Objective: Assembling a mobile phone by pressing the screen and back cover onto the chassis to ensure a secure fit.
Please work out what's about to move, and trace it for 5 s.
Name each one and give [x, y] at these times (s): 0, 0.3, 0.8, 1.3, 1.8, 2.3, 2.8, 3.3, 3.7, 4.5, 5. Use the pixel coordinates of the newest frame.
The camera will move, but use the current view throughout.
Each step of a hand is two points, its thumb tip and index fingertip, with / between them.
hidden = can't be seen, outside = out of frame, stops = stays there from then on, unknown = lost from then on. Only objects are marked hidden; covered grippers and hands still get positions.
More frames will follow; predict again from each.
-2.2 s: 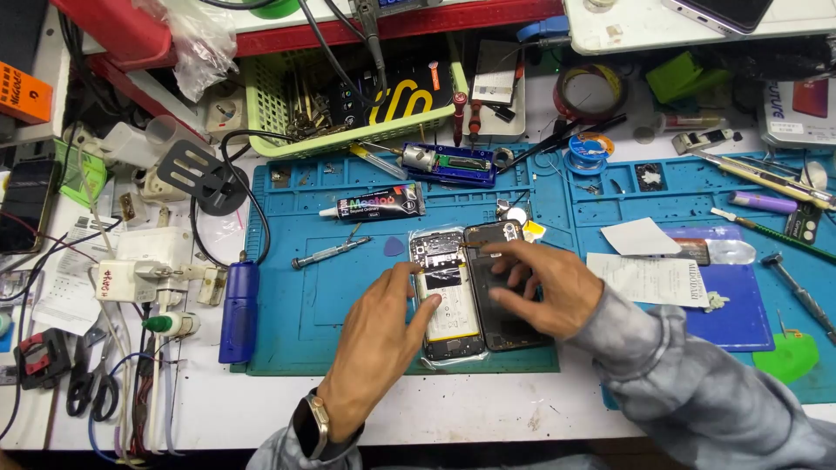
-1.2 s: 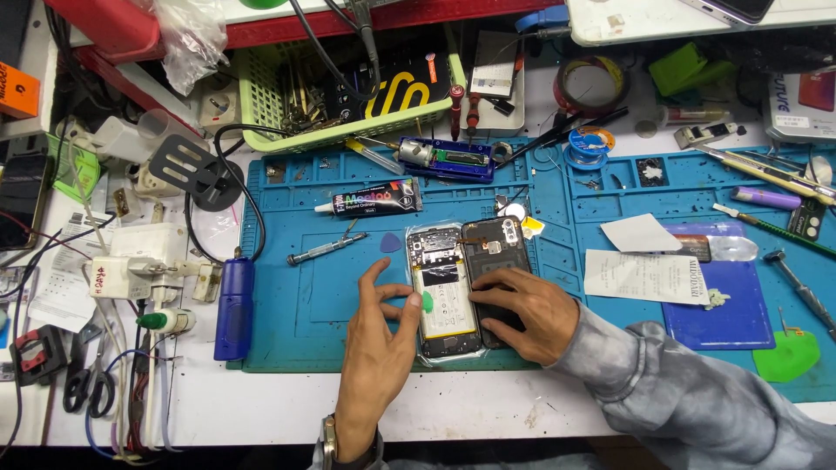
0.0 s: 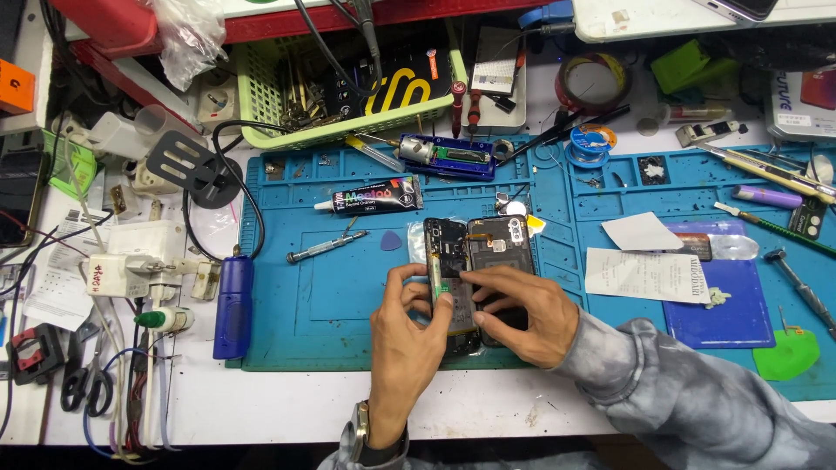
phone chassis with black screen: [452, 287] [464, 285] [490, 280] [492, 278] [494, 275] [495, 278] [478, 288] [476, 293] [470, 294] [451, 284] [450, 284]
black phone back cover: [506, 281] [507, 281] [523, 277] [523, 277] [523, 277] [523, 277] [527, 324] [525, 327] [523, 324] [501, 297] [503, 299]
clear plastic sleeve: [417, 251] [417, 251] [417, 251] [432, 263] [433, 274] [431, 278] [394, 249] stops
left hand: [448, 295]/[431, 275] [460, 292]/[455, 273] [489, 307]/[489, 268] [474, 301]/[483, 278] [442, 294]/[449, 267] [453, 286]/[451, 262] [465, 287]/[459, 287] [468, 291]/[463, 278] [459, 291]/[456, 281] [434, 283]/[438, 283] [434, 283]/[437, 279]
right hand: [477, 315]/[464, 275] [486, 299]/[475, 258] [494, 288]/[491, 256] [509, 277]/[504, 256] [517, 272]/[504, 252] [522, 272]/[504, 253] [499, 288]/[486, 266] [488, 299]/[490, 276] [503, 267]/[489, 264] [502, 286]/[499, 247] [513, 270]/[505, 261]

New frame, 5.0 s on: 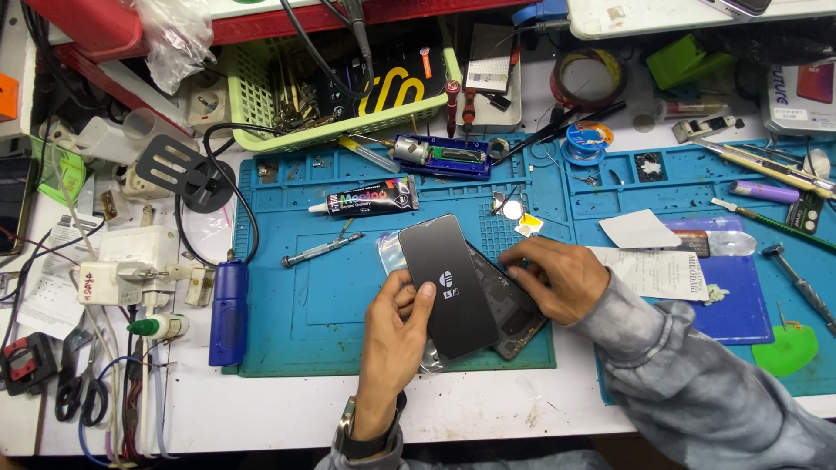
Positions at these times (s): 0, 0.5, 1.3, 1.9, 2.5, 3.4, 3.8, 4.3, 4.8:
phone chassis with black screen: [448, 286] [448, 287] [450, 287] [442, 288] [446, 289] [447, 291] [447, 290] [442, 289] [432, 292]
black phone back cover: [502, 300] [501, 301] [501, 299] [496, 295] [498, 294] [501, 292] [501, 292] [496, 290] [487, 286]
left hand: [432, 286]/[435, 281] [432, 286]/[435, 280] [433, 287]/[438, 277] [415, 280]/[430, 269] [418, 281]/[433, 274] [420, 283]/[432, 283] [421, 282]/[433, 280] [410, 280]/[407, 264] [406, 280]/[428, 269]
right hand: [511, 270]/[503, 261] [505, 278]/[503, 277] [514, 252]/[519, 246] [501, 267]/[493, 251] [484, 278]/[498, 262] [545, 221]/[564, 224] [558, 219]/[552, 211] [499, 275]/[505, 257] [512, 270]/[498, 257]

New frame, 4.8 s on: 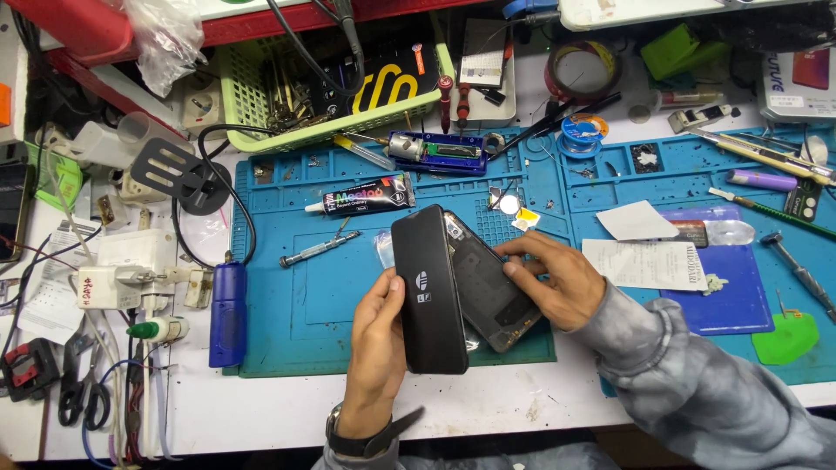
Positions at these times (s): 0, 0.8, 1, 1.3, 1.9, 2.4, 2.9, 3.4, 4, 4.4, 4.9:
phone chassis with black screen: [428, 289] [418, 315] [422, 318] [437, 324] [424, 336] [443, 322] [469, 311] [475, 310] [473, 318] [469, 344] [473, 364]
black phone back cover: [483, 281] [495, 300] [499, 305] [515, 307] [529, 312] [521, 310] [525, 309] [479, 223] [474, 236] [464, 265] [471, 280]
left hand: [402, 277]/[424, 266] [400, 285]/[430, 268] [407, 285]/[440, 273] [424, 286]/[457, 277] [406, 297]/[445, 295] [407, 292]/[433, 277] [438, 302]/[449, 283] [447, 304]/[456, 285] [454, 313]/[434, 303] [464, 330]/[431, 341] [474, 348]/[428, 366]
right hand: [509, 265]/[495, 252] [534, 298]/[513, 277] [532, 310]/[516, 284] [539, 304]/[527, 293] [598, 330]/[536, 308] [570, 318]/[513, 281] [538, 315]/[494, 275] [524, 317]/[492, 278] [480, 344]/[480, 289] [480, 375]/[477, 317] [481, 398]/[481, 332]

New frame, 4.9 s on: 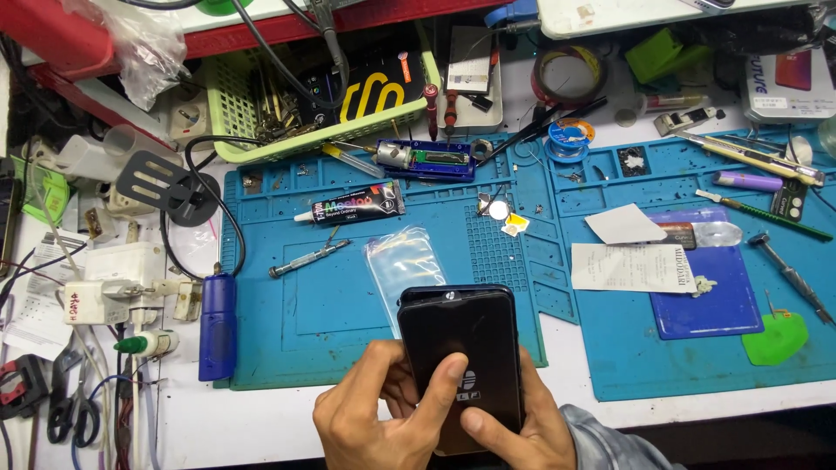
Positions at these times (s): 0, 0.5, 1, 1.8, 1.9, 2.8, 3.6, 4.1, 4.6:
phone chassis with black screen: [461, 373] [460, 364] [452, 361] [471, 325] [467, 320] [439, 295] [456, 318] [463, 321] [453, 320]
black phone back cover: [457, 290] [452, 292] hidden hidden hidden [440, 238] [454, 257] [467, 270] [454, 267]
left hand: [461, 358]/[416, 377] [453, 336]/[402, 340] [452, 294]/[457, 299] [483, 257]/[479, 263] [482, 254]/[476, 259] [433, 254]/[444, 245] [448, 273]/[450, 269] [421, 281]/[436, 282] [451, 302]/[456, 253]
right hand: [470, 408]/[470, 341] [471, 400]/[479, 331] [455, 396]/[440, 332] [466, 372]/[431, 353] [459, 367]/[428, 355] [421, 326]/[399, 299] [455, 360]/[410, 337] [454, 367]/[416, 344] [456, 361]/[428, 350]

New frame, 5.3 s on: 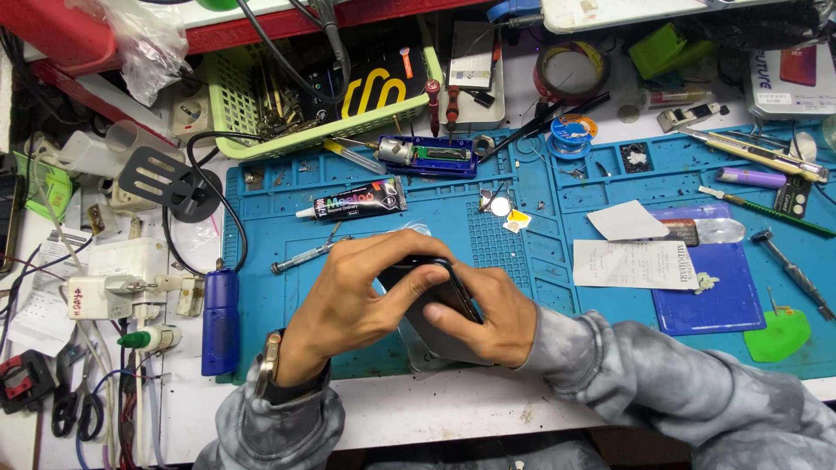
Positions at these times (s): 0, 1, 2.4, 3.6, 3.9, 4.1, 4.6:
phone chassis with black screen: [438, 313] [445, 289] [469, 302] [457, 342] [457, 339] [459, 337] [473, 289]
black phone back cover: [464, 294] [458, 242] hidden hidden hidden [453, 295] [467, 281]
left hand: [446, 275]/[448, 258] [433, 232]/[433, 206] [474, 249]/[460, 236] [423, 284]/[449, 301] [425, 277]/[448, 299] [430, 270]/[447, 291] [444, 226]/[462, 214]
right hand: [432, 309]/[426, 284] [469, 272]/[411, 289] [483, 272]/[421, 291] [472, 322]/[425, 355] [472, 321]/[416, 348] [473, 321]/[416, 347] [492, 265]/[424, 283]

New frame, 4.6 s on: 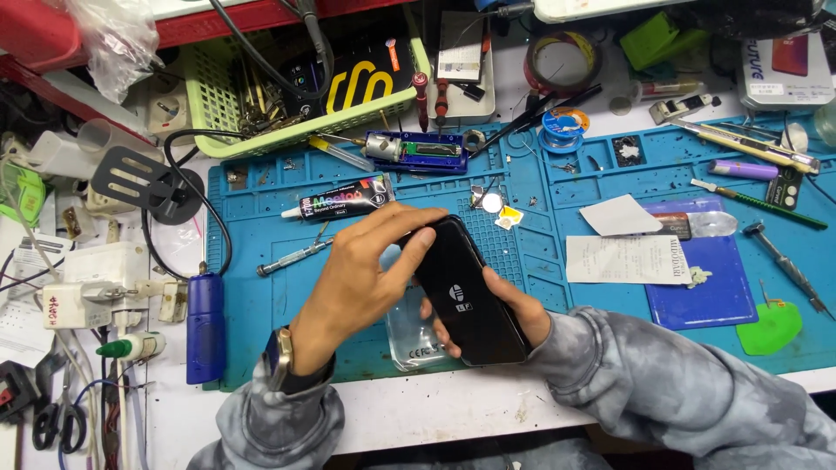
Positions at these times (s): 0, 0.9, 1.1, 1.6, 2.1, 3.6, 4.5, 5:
phone chassis with black screen: [462, 291] [458, 292] [455, 296] [457, 295] [468, 274] [473, 288] [459, 292] [449, 320]
black phone back cover: [457, 282] [479, 257] [481, 266] [482, 263] [500, 245] hidden hidden hidden
left hand: [430, 228]/[449, 215] [437, 256]/[446, 223] [431, 258]/[438, 228] [432, 259]/[439, 229] [436, 256]/[415, 237] [445, 262]/[429, 258] [453, 265]/[417, 275] [438, 250]/[434, 261]
right hand: [481, 266]/[413, 285] [495, 259]/[426, 275] [499, 263]/[428, 269] [485, 288]/[429, 274] [497, 269]/[441, 261] [449, 321]/[428, 295] [432, 323]/[428, 311] [410, 362]/[410, 347]

